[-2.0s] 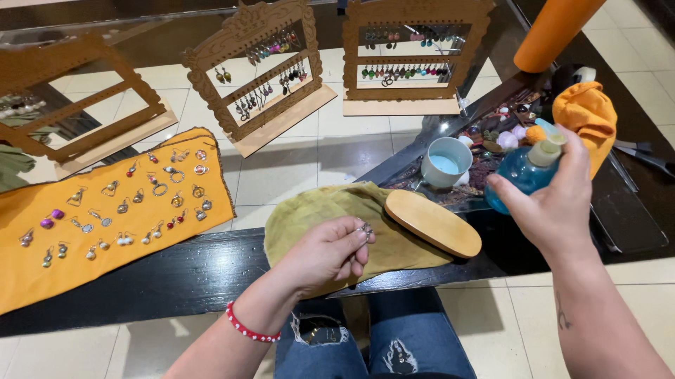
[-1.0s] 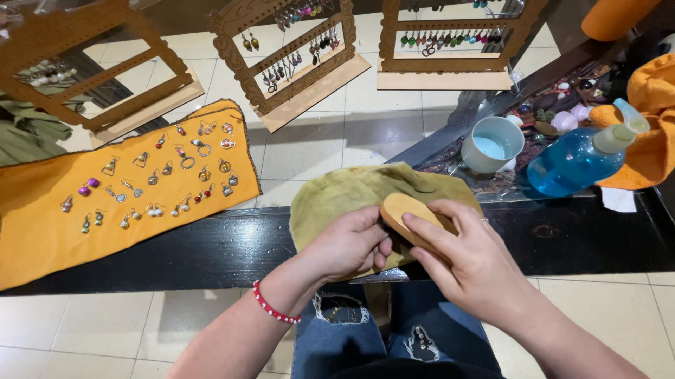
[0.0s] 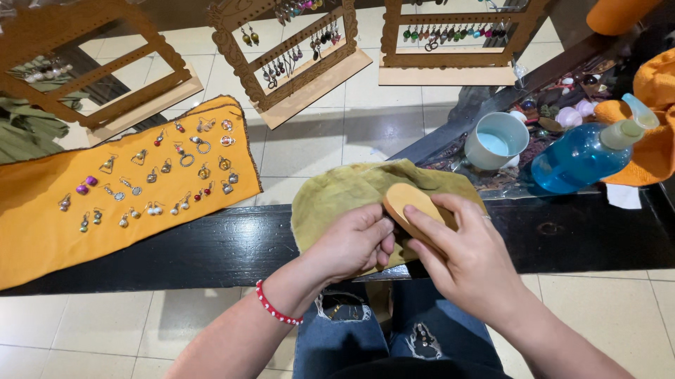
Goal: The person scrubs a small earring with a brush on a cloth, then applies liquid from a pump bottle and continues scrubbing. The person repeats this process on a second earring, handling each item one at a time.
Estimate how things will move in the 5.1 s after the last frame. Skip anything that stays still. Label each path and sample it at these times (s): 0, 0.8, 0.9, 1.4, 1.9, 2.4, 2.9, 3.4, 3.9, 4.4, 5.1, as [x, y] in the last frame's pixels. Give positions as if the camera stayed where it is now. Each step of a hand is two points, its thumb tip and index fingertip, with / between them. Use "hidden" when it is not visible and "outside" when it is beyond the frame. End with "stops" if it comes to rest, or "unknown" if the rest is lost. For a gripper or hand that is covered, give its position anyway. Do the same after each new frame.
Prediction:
wooden oval brush: [419, 219] [446, 223] [425, 230] [429, 232] [423, 231] [426, 224] [438, 216] [437, 213] [432, 225] [434, 232] [422, 225]
left hand: [391, 221]/[388, 239] [390, 222]/[396, 229] [391, 223]/[396, 233] [389, 224]/[399, 228] [392, 226]/[392, 241] [390, 226]/[389, 243] [390, 226]/[398, 232] [393, 225]/[400, 232] [392, 224]/[391, 243] [393, 225]/[394, 235] [388, 230]/[392, 242]
right hand: [414, 244]/[410, 210] [441, 251]/[438, 215] [420, 259]/[418, 223] [423, 261]/[420, 226] [416, 259]/[413, 224] [421, 250]/[417, 215] [434, 245]/[431, 210] [431, 237]/[428, 205] [433, 254]/[422, 222] [433, 265]/[423, 235] [420, 251]/[413, 217]

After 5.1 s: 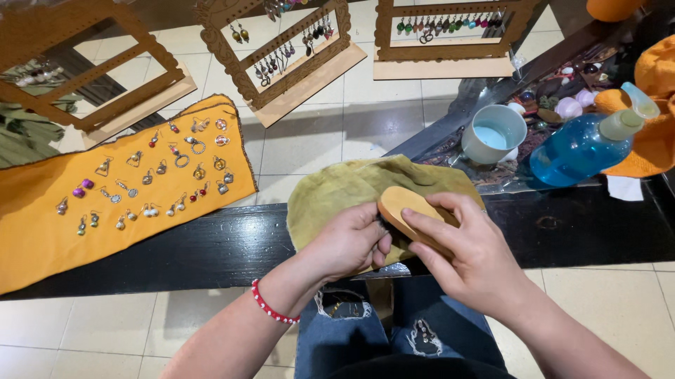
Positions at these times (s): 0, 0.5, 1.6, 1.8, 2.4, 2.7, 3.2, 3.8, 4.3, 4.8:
wooden oval brush: [418, 220] [428, 228] [446, 216] [439, 219] [443, 221] [443, 208] [422, 225] [444, 214] [440, 227] [432, 233]
right hand: [416, 247]/[408, 213] [427, 259]/[417, 223] [440, 245]/[435, 209] [436, 254]/[431, 216] [441, 254]/[435, 217] [442, 230]/[436, 194] [422, 252]/[414, 218] [444, 243]/[436, 211] [438, 259]/[431, 223] [432, 264]/[423, 229]

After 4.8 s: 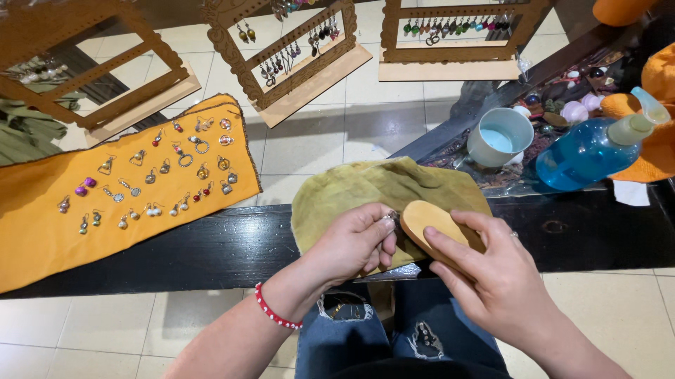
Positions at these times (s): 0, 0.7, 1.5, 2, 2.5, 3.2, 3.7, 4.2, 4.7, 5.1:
wooden oval brush: [439, 236] [428, 232] [417, 212] [417, 214] [421, 226] [436, 218] [435, 225] [445, 215] stops
right hand: [438, 268]/[429, 232] [425, 260]/[420, 226] [413, 237]/[409, 205] [413, 238]/[409, 205] [419, 253]/[414, 220] [432, 247]/[427, 212] [434, 257]/[429, 223] [441, 244]/[437, 210] [438, 242]/[432, 210] [444, 248]/[439, 216]

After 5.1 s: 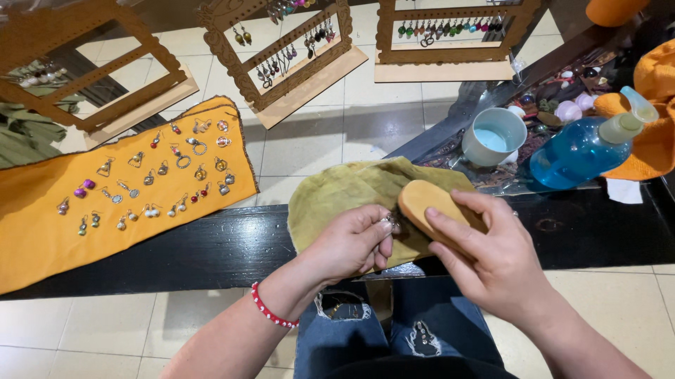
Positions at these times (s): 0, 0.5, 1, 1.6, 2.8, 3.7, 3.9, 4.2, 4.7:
wooden oval brush: [438, 215] [434, 220] [444, 221] [428, 223] [430, 225] [444, 222] [427, 223] [445, 226] [441, 227]
right hand: [437, 246]/[431, 214] [436, 251]/[421, 218] [454, 248]/[432, 221] [432, 255]/[413, 225] [434, 257]/[419, 225] [451, 254]/[432, 221] [432, 258]/[417, 223] [452, 255]/[432, 223] [445, 258]/[426, 224]

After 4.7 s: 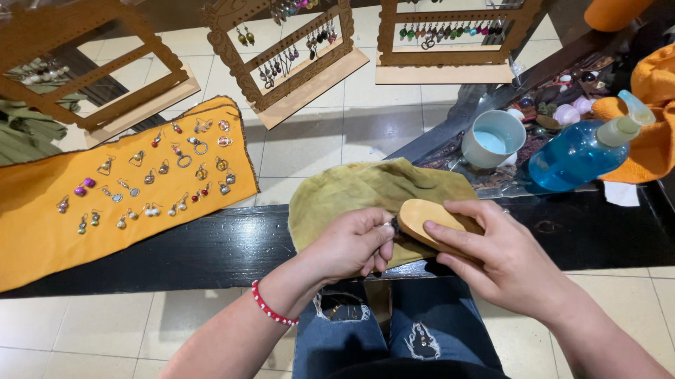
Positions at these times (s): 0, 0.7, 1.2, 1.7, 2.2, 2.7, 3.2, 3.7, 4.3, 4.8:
wooden oval brush: [441, 227] [440, 219] [457, 199] [471, 205] [471, 205] [471, 205] [465, 202] [474, 204] [474, 204] [460, 201]
left hand: [392, 230]/[390, 242] [392, 228]/[397, 236] [393, 228]/[398, 234] [389, 235]/[398, 243] [393, 234]/[404, 235] [393, 233]/[404, 238] [396, 229]/[399, 241] [393, 234]/[403, 240] [390, 237]/[402, 237] [394, 231]/[398, 242]
right hand: [444, 259]/[426, 224] [443, 248]/[429, 216] [453, 221]/[448, 191] [396, 229]/[398, 227] [404, 217]/[403, 225] [405, 215]/[409, 219] [450, 214]/[460, 184] [405, 221]/[412, 228] [406, 219]/[405, 228] [451, 224]/[459, 185]

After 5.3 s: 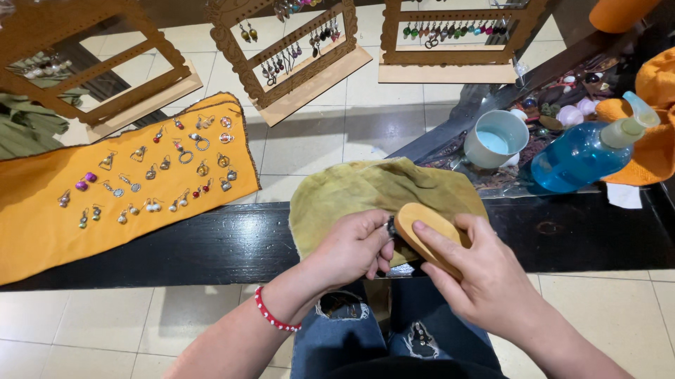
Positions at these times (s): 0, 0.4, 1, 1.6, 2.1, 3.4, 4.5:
wooden oval brush: [433, 237] [428, 224] [432, 222] [434, 220] [440, 222] [442, 216] [445, 214]
left hand: [385, 234]/[391, 247] [392, 228]/[395, 240] [392, 230]/[391, 244] [393, 229]/[397, 240] [392, 231]/[389, 249] [390, 223]/[396, 232] [390, 226]/[397, 232]
right hand: [429, 269]/[417, 225] [430, 256]/[412, 218] [433, 253]/[410, 215] [436, 252]/[410, 214] [441, 255]/[418, 215] [439, 245]/[431, 198] [441, 245]/[430, 200]

